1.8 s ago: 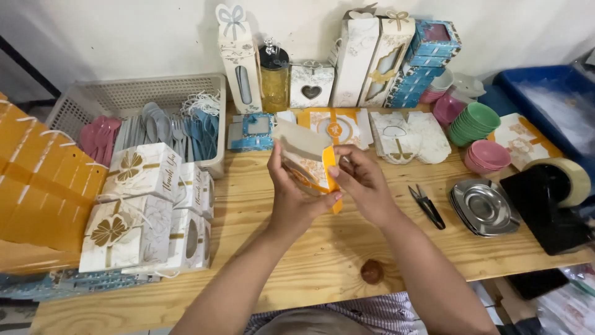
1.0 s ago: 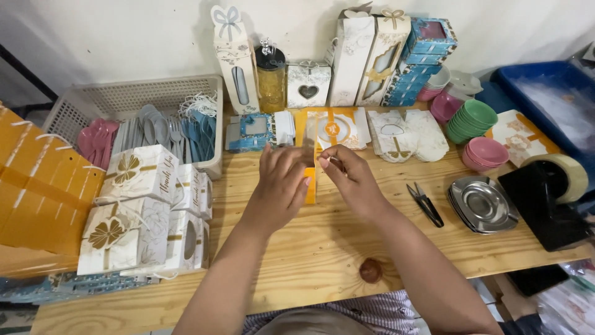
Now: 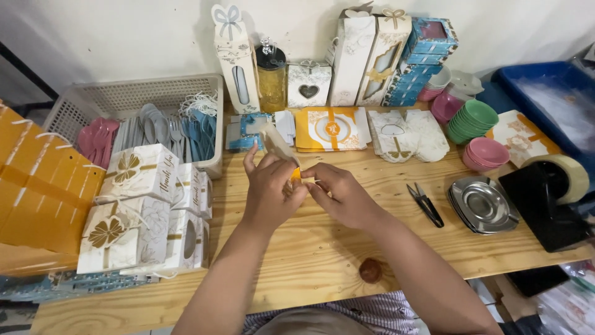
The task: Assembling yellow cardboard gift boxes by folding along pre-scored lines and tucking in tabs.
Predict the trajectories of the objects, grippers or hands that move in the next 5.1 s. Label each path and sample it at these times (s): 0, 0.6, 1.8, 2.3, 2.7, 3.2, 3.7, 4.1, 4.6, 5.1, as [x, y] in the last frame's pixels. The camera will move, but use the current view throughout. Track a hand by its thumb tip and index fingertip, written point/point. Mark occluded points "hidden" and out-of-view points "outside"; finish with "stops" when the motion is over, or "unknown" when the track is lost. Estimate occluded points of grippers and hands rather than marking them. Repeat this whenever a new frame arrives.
yellow and white gift box with cord handle: [284, 160] [287, 159] [283, 159] [283, 161] [284, 166] [285, 167] [287, 167] [287, 168] [287, 170] [287, 175]
left hand: [297, 182]/[299, 177] [301, 182]/[303, 172] [310, 182]/[298, 173] [308, 175]/[302, 171] [309, 177]/[303, 171] [311, 178]/[307, 172] [311, 177]/[309, 170] [316, 181]/[312, 171] [307, 183]/[310, 178] [309, 194]/[307, 189]
right hand: [310, 185]/[302, 176] [310, 181]/[305, 169] [317, 176]/[310, 172] [320, 167]/[314, 166] [320, 171]/[323, 158] [321, 168]/[326, 161] [318, 168]/[316, 170] [318, 170]/[322, 162] [311, 183]/[317, 169] [313, 195]/[305, 173]

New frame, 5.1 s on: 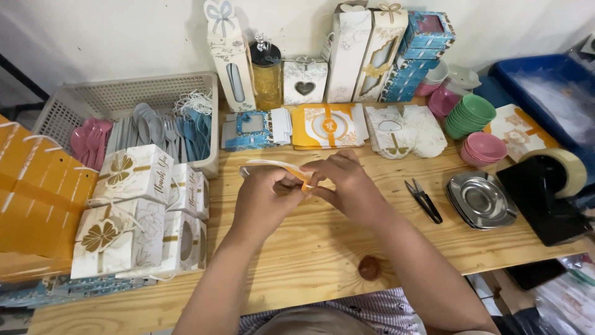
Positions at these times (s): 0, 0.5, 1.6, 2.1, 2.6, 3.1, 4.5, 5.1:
yellow and white gift box with cord handle: [284, 172] [287, 174] [276, 185] [274, 182] [275, 183] [273, 182] [273, 176] [271, 177]
left hand: [306, 191]/[304, 186] [300, 196]/[305, 197] [310, 179]/[296, 165] [319, 180]/[315, 178] [315, 182]/[318, 179] [318, 180]/[318, 171] [318, 188]/[319, 182] [316, 185]/[314, 185]
right hand: [310, 192]/[301, 170] [322, 168]/[312, 157] [314, 188]/[307, 156] [324, 174]/[322, 172] [318, 172]/[321, 171] [325, 170]/[321, 170] [317, 180]/[320, 172] [319, 175]/[312, 171]

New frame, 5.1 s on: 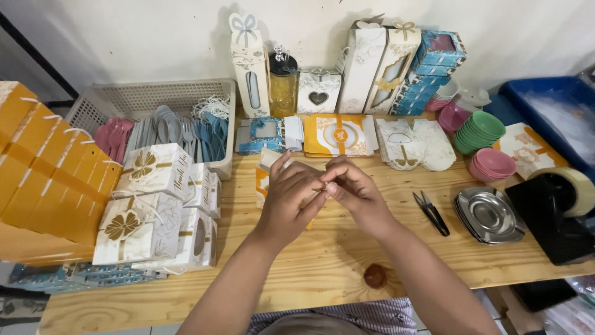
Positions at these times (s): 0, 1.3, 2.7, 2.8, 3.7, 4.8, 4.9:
yellow and white gift box with cord handle: [284, 181] [280, 186] [300, 198] [301, 200] [295, 196] stops
left hand: [327, 191]/[325, 191] [318, 184]/[318, 189] [319, 185]/[317, 184] [320, 184]/[320, 182] [316, 185]/[315, 182] [323, 186]/[325, 183] [322, 186]/[325, 183]

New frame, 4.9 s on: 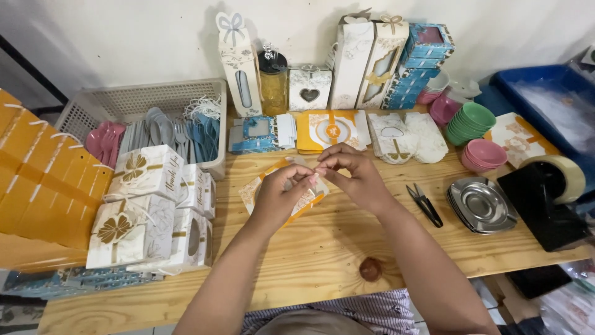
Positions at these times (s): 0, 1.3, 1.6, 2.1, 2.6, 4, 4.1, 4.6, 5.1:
yellow and white gift box with cord handle: [284, 191] [307, 174] [304, 165] [311, 160] [310, 167] [303, 163] [306, 163] [308, 164] [282, 151]
small stack of steel ashtrays: [482, 204] [482, 204] [482, 204] [482, 204] [482, 204] [482, 204] [482, 204] [479, 199] [403, 181]
left hand: [315, 181]/[318, 177] [320, 188]/[286, 142] [326, 191]/[286, 141] [329, 193]/[297, 141] [333, 189]/[287, 139] [327, 189]/[281, 145] [330, 191]/[283, 146] [329, 192]/[286, 147] [311, 174]/[253, 130]
right hand: [322, 171]/[318, 171] [368, 133]/[364, 133] [315, 181]/[324, 155] [327, 163]/[334, 165] [333, 164]/[339, 147] [469, 201]/[517, 199] [454, 205]/[505, 190] [454, 218]/[510, 188] [387, 211]/[412, 150]

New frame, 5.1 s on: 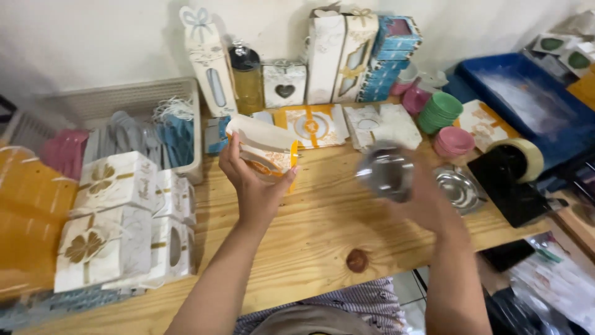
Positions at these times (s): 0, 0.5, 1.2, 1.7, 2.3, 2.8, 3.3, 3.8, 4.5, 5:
yellow and white gift box with cord handle: [264, 149] [254, 151] [265, 158] [269, 162] [266, 170] [267, 167] [280, 169] [283, 166] [285, 170] [282, 172]
small stack of steel ashtrays: [387, 171] [331, 172] [328, 184] stops
single steel ashtray: hidden hidden [323, 105] [304, 127] [287, 143] [265, 173] [283, 176] [286, 174] [286, 179] [284, 179]
left hand: [295, 170]/[233, 129] [290, 166]/[218, 128] [286, 189]/[244, 143] [293, 184]/[252, 145] [295, 183]/[251, 144] [295, 181]/[243, 150] [271, 171]/[249, 157] [256, 167]/[262, 160] [260, 169]/[263, 158] [252, 160]/[248, 153]
right hand: [372, 202]/[392, 140] [329, 205]/[337, 146] [355, 115]/[365, 113] [330, 144]/[338, 143] [317, 146]/[324, 134] [285, 173]/[288, 169] [307, 154]/[307, 156] [308, 150]/[307, 147] [314, 146]/[318, 143] [313, 151]/[315, 128]

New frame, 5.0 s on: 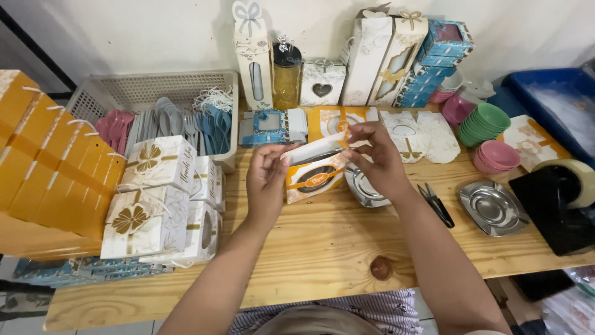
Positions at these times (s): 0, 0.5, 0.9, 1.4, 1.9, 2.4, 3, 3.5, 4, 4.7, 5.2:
left hand: [289, 155]/[285, 147] [290, 157]/[298, 155] [289, 160]/[296, 154] [287, 165]/[299, 158] [291, 170]/[302, 160] [297, 162]/[305, 158] [311, 166]/[312, 162] [311, 164]/[312, 160] [317, 170]/[314, 160] [323, 171]/[315, 171] [323, 169]/[310, 164]
right hand: [348, 152]/[354, 129] [344, 151]/[347, 146] [341, 156]/[341, 146] [343, 164]/[339, 157] [337, 163]/[338, 155] [333, 166]/[338, 157] [332, 161]/[332, 159] [330, 175]/[327, 158] [328, 174]/[324, 157] [327, 174]/[321, 163] [321, 171]/[324, 159]

